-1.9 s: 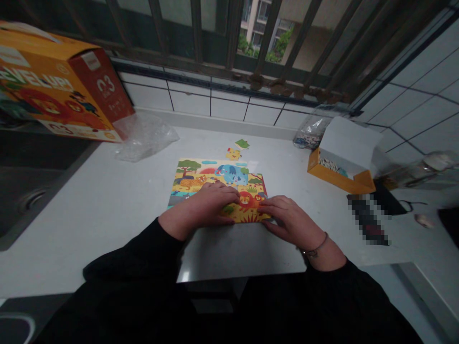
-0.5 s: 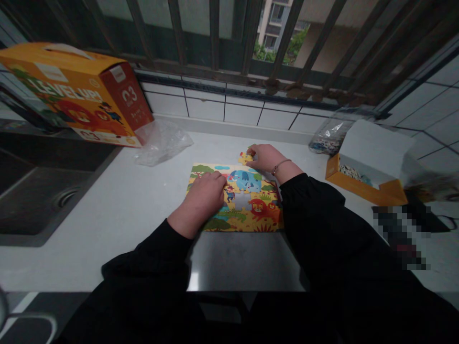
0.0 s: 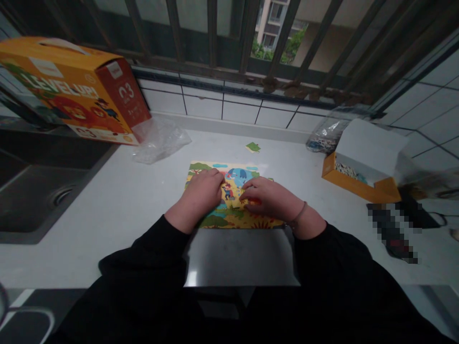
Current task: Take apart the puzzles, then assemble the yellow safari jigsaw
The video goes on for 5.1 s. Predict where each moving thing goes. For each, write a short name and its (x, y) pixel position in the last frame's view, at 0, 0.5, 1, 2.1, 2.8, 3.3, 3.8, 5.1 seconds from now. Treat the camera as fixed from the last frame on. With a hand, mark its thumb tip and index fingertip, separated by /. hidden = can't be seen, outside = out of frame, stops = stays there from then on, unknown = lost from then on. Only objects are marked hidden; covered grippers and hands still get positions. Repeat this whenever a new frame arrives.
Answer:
left hand: (219, 185)/(223, 185) (219, 186)/(224, 185) (236, 184)/(233, 181) (228, 185)/(225, 192) (230, 194)/(229, 193) (230, 194)/(230, 193) (231, 193)/(230, 193) (233, 198)/(231, 198)
right hand: (248, 206)/(240, 202) (246, 208)/(238, 188) (248, 193)/(240, 173) (241, 207)/(237, 198) (237, 206)/(235, 201) (238, 204)/(237, 203) (239, 201)/(237, 203) (243, 202)/(239, 201)

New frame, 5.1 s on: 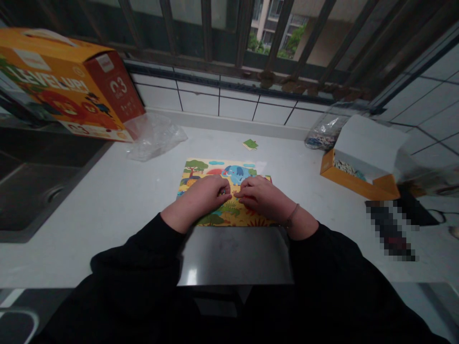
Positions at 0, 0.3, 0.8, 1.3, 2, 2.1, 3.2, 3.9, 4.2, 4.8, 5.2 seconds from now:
yellow safari jigsaw: (229, 191) (229, 191) (229, 191) (229, 191) (229, 191) (229, 191) (229, 181) (220, 156) (212, 155) (190, 146) (192, 147)
green puzzle piece: (250, 144) (250, 144) (249, 144) (260, 147) (265, 165) (264, 166) (264, 162) hidden hidden hidden hidden
crumpled clear plastic bag: (155, 137) (155, 137) (155, 137) (155, 137) (155, 137) (155, 137) (155, 137) (155, 137) (146, 135) (176, 136) (185, 134)
left hand: (229, 196)/(227, 196) (230, 197)/(232, 194) (230, 198)/(231, 194) (230, 198)/(232, 194) (230, 197)/(231, 193) (230, 197)/(232, 193) (230, 178)/(232, 166) (203, 158)/(202, 152) (160, 147)/(152, 137) (196, 154)/(198, 142) (214, 169)/(209, 155)
right hand: (239, 200)/(235, 199) (252, 174)/(250, 176) (255, 145)/(248, 140) (256, 153)/(258, 145) (259, 166)/(262, 161) (259, 167)/(261, 163) (231, 197)/(231, 178) (220, 168)/(222, 153) (214, 166)/(217, 153) (198, 155)/(195, 149) (272, 146)/(270, 143)

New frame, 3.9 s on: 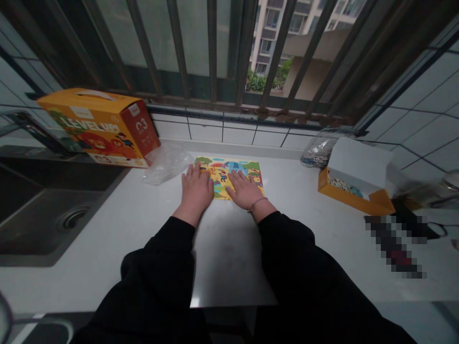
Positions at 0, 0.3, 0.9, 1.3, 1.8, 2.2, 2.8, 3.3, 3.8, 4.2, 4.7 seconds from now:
yellow safari jigsaw: (227, 178) (219, 177) (199, 170) (201, 171) (200, 172) (200, 172) (190, 171) stops
crumpled clear plastic bag: (166, 164) (162, 162) (187, 162) (195, 160) (193, 160) (192, 162) (178, 165) (177, 170) stops
clear plastic puzzle bag: (320, 149) (320, 149) (320, 149) (320, 149) (318, 150) (317, 153) (275, 162) (267, 166) (251, 175) (254, 177) (253, 185)
bunch of blue puzzle pieces: (313, 160) (313, 160) (313, 160) (313, 160) (310, 160) (310, 161) (266, 178) (263, 176) (248, 187) (249, 191) (246, 190)
left hand: (211, 180)/(210, 174) (173, 172)/(167, 164) (205, 177)/(206, 166) (221, 189)/(215, 176) (216, 190)/(211, 179) (221, 190)/(209, 177) (212, 186)/(199, 179) (240, 192)/(237, 181) unknown
right hand: (226, 188)/(228, 175) (221, 187)/(222, 174) (206, 177)/(202, 171) (272, 166)/(270, 163) (296, 164)/(303, 157) (297, 160)/(304, 155) (265, 177)/(262, 170) (279, 167)/(283, 162) (265, 174)/(266, 168) (265, 178)/(257, 165) (258, 191)/(254, 190)

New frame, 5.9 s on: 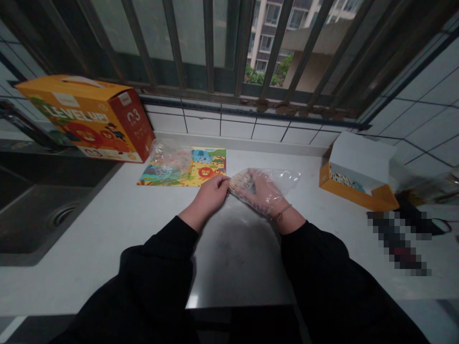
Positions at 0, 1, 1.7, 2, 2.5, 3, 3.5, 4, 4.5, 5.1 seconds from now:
clear plastic puzzle bag: (263, 186) (261, 191) (218, 178) (209, 166) (210, 139) (206, 160) (206, 160) (206, 160) (208, 160) (309, 162)
bunch of blue puzzle pieces: (242, 183) (244, 190) (246, 188) (243, 194) (241, 198) (245, 196) (243, 197) (244, 199) (244, 199) (241, 199)
left hand: (227, 182)/(232, 183) (236, 181)/(230, 195) (192, 160)/(194, 169) (183, 158)/(184, 162) (226, 170)/(232, 175) (260, 214)/(255, 177) (256, 201)/(262, 198) (257, 203)/(263, 201) (256, 203)/(263, 201) (254, 201)/(259, 193)
right hand: (237, 190)/(246, 172) (238, 202)/(235, 181) (241, 201)/(237, 180) (237, 206)/(233, 187) (238, 194)/(234, 195) (238, 189)/(236, 186) (263, 160)/(245, 164) (242, 156)/(235, 153) (243, 158)/(233, 159) (309, 164)/(307, 159)

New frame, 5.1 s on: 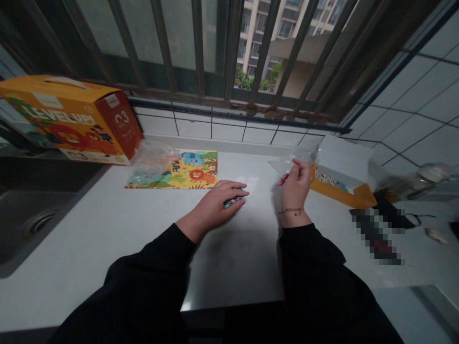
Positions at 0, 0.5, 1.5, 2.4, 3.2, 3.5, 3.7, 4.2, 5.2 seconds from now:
bunch of blue puzzle pieces: (231, 201) (231, 198) (233, 199) (243, 213) (251, 210) (253, 211) (253, 212) (248, 211) (239, 213)
left hand: (244, 202)/(249, 194) (220, 185)/(225, 166) (224, 203)/(232, 188) (238, 214)/(234, 194) (242, 215)/(240, 199) (245, 224)/(249, 207) (241, 216)/(242, 201) (218, 214)/(219, 197) (203, 254)/(209, 225)
right hand: (296, 166)/(293, 161) (224, 201)/(222, 179) (246, 190)/(246, 183) (242, 193)/(241, 182) (272, 177)/(271, 177) (292, 182)/(294, 183) (291, 183)/(295, 182) (279, 194)/(275, 191) (271, 236)/(280, 218)

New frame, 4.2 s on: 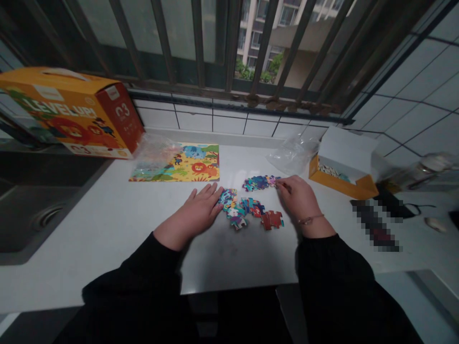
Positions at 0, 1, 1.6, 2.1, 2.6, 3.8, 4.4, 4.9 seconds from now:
bunch of blue puzzle pieces: (250, 203) (242, 204) (241, 206) (239, 207) (238, 208) (243, 205) (244, 196) (247, 196)
left hand: (221, 205)/(221, 189) (207, 242)/(212, 215) (230, 225)/(232, 203) (202, 218)/(201, 201) (233, 237)/(234, 217) (239, 213)/(236, 196) (249, 198)/(253, 187) (254, 205)/(258, 194)
right hand: (281, 185)/(276, 183) (273, 226)/(282, 209) (245, 233)/(250, 209) (216, 264)/(206, 238) (237, 259)/(234, 237) (254, 203)/(258, 187) (257, 188)/(257, 177) (264, 178)/(268, 173)

